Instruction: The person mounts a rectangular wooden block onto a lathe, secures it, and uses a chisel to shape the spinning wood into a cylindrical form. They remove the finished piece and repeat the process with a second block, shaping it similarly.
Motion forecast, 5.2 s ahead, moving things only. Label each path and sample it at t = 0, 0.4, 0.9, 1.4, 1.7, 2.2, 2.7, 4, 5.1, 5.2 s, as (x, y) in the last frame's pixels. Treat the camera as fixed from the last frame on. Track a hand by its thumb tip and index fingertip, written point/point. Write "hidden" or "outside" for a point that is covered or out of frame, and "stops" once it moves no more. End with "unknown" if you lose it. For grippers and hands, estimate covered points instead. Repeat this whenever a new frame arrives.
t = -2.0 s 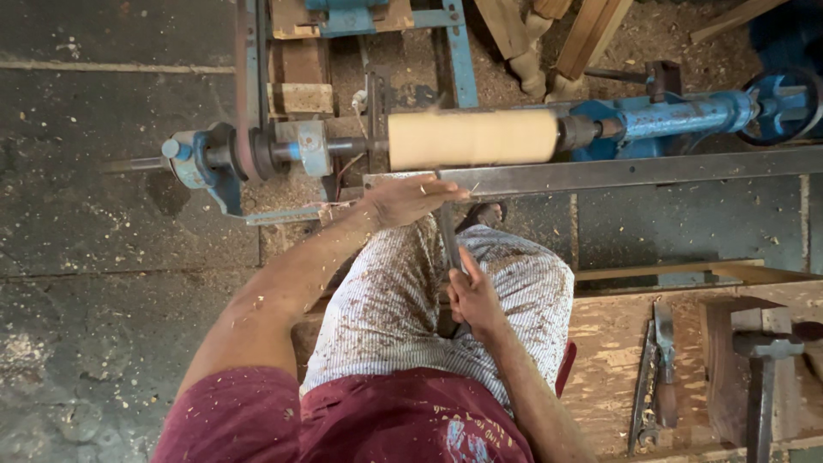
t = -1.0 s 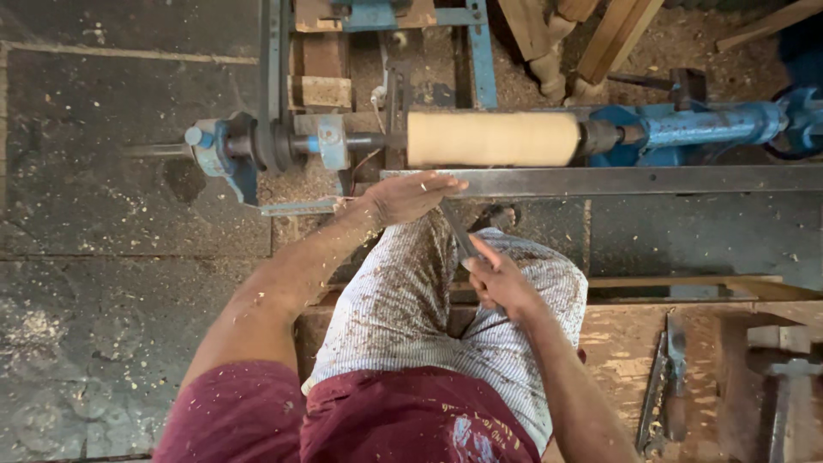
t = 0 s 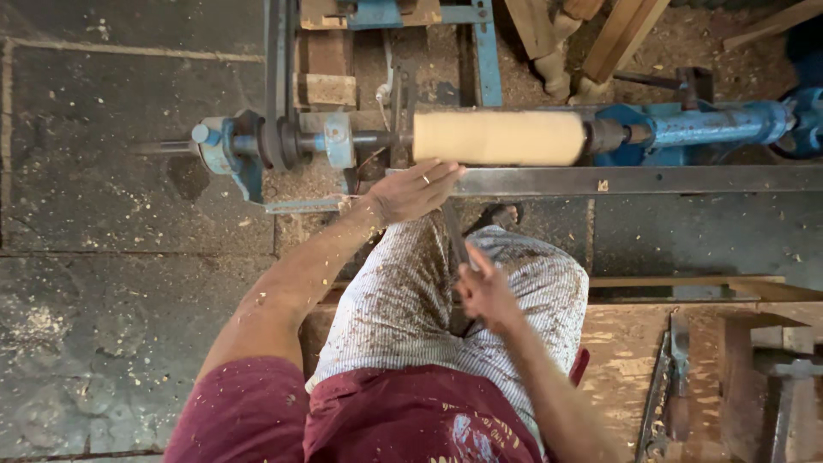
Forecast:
long steel turning chisel: (459, 247) (451, 251) (469, 242) (479, 237) (451, 246) (456, 250) (475, 240) (463, 252) (449, 250) (446, 256)
right hand: (462, 267)/(463, 241) (446, 270)/(456, 245) (473, 263)/(474, 236) (485, 252)/(482, 226) (451, 264)/(464, 232) (453, 275)/(454, 245) (480, 260)/(479, 232) (464, 279)/(467, 247) (443, 272)/(452, 245) (439, 272)/(449, 246)

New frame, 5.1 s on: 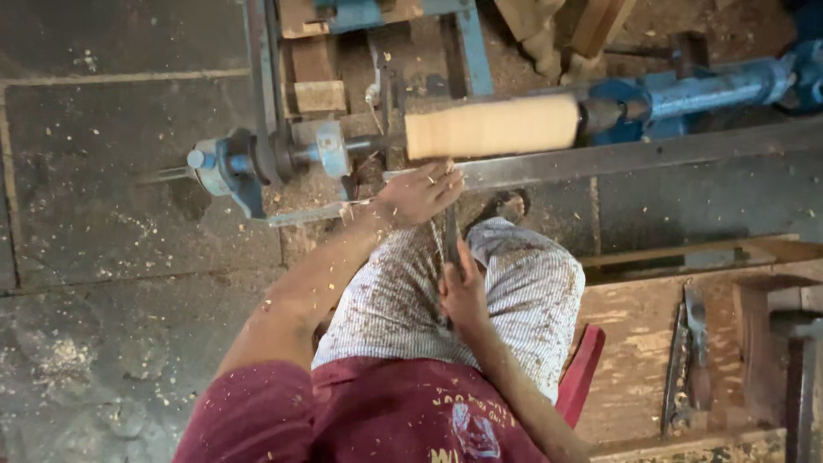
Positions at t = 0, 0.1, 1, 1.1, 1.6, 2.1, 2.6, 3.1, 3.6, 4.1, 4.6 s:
long steel turning chisel: (451, 247) (449, 253) (467, 249) (473, 245) (459, 246) (472, 244) (467, 245) (471, 251) (479, 248) (494, 243) (470, 247)
left hand: (437, 209)/(459, 186) (436, 206)/(457, 186) (438, 198)/(454, 177) (442, 199)/(461, 177) (445, 201)/(474, 181) (445, 201)/(465, 180) (447, 200)/(466, 179) (452, 210)/(487, 187) (459, 205)/(483, 187) (459, 201)/(474, 179) (457, 203)/(482, 183)
right hand: (447, 269)/(454, 241) (443, 270)/(452, 243) (470, 263)/(471, 233) (475, 265)/(476, 238) (451, 268)/(462, 241) (475, 271)/(479, 236) (470, 272)/(475, 242) (465, 273)/(475, 249) (481, 274)/(487, 245) (503, 266)/(499, 237) (468, 273)/(476, 247)

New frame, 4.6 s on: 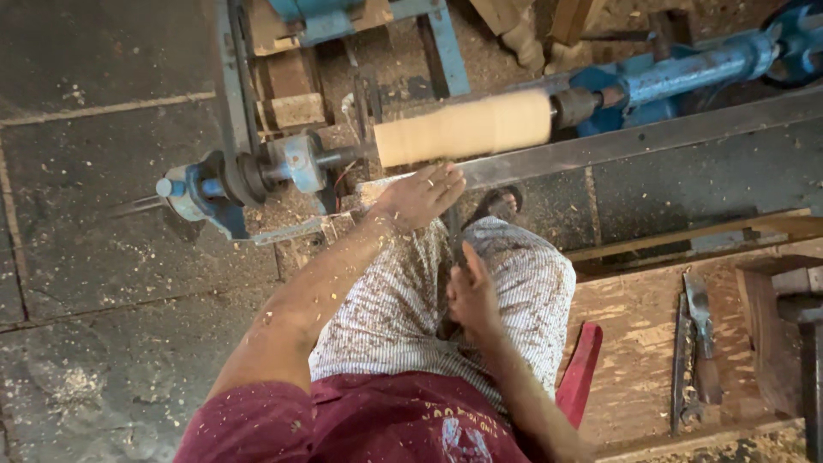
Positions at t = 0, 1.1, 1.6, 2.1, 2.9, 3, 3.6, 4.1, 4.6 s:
long steel turning chisel: (457, 248) (480, 242) (458, 248) (483, 241) (500, 232) (503, 229) (479, 244) (484, 245) (488, 239)
left hand: (440, 205)/(462, 182) (443, 202)/(447, 178) (449, 200)/(473, 182) (463, 201)/(486, 180) (461, 195)/(471, 172) (459, 197)/(468, 174) (458, 201)/(475, 180) (470, 201)/(490, 181) (468, 197)/(484, 176)
right hand: (456, 275)/(463, 248) (489, 262)/(484, 233) (454, 274)/(465, 250) (484, 270)/(490, 242) (510, 255)/(503, 227) (515, 252)/(505, 223) (481, 268)/(479, 240) (483, 265)/(493, 234) (494, 268)/(493, 241)

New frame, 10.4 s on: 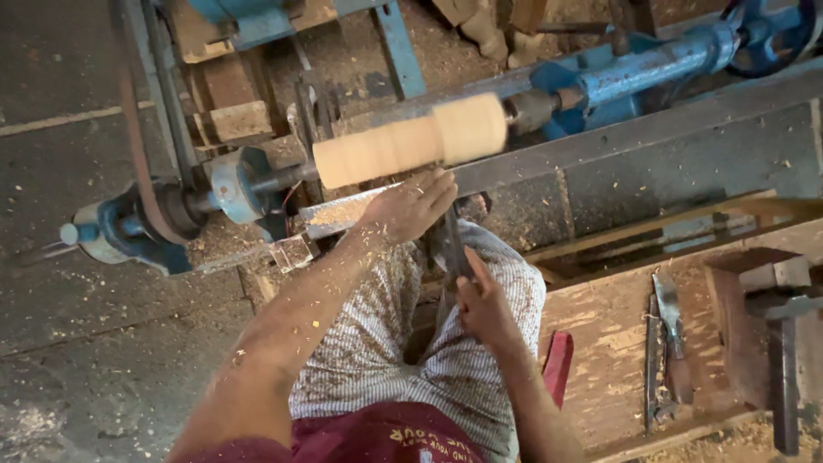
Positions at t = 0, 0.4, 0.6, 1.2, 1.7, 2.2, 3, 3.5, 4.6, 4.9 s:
long steel turning chisel: (458, 251) (452, 252) (450, 251) (463, 248) (464, 273) (371, 338) (446, 264) (443, 257) (430, 260) (427, 258)
left hand: (429, 207)/(453, 186) (435, 206)/(455, 182) (434, 206)/(455, 182) (430, 204)/(453, 183) (419, 260)/(433, 231) (398, 347)/(398, 331) (420, 224)/(451, 205) (419, 220)/(442, 195) stops
right hand: (463, 281)/(465, 248) (450, 278)/(454, 245) (447, 279)/(452, 246) (467, 276)/(465, 239) (464, 302)/(466, 272) (420, 360)/(402, 338) (447, 286)/(451, 262) (445, 280)/(446, 249) (426, 284)/(434, 256) (422, 280)/(433, 251)

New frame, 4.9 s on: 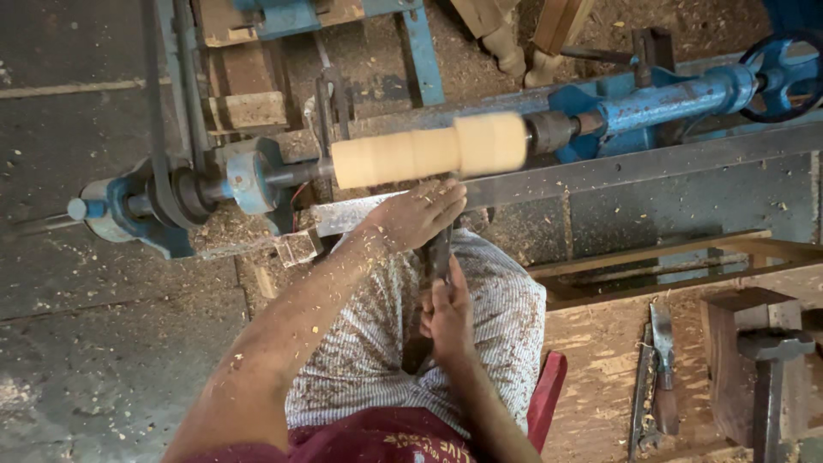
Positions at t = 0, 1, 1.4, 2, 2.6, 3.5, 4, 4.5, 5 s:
long steel turning chisel: (442, 261) (468, 249) (437, 265) (451, 262) (438, 262) (444, 258) (433, 263) (452, 261) (469, 252)
left hand: (435, 224)/(464, 199) (436, 216)/(445, 189) (431, 220)/(451, 198) (423, 225)/(431, 198) (408, 221)/(438, 199) (421, 222)/(442, 198) (421, 221)/(449, 199) (428, 223)/(436, 198) (425, 216)/(428, 190)
right hand: (438, 282)/(449, 255) (474, 271)/(470, 242) (436, 285)/(446, 257) (461, 286)/(460, 257) (437, 285)/(445, 256) (447, 286)/(450, 259) (428, 285)/(440, 259) (457, 293)/(463, 258) (473, 272)/(466, 241)

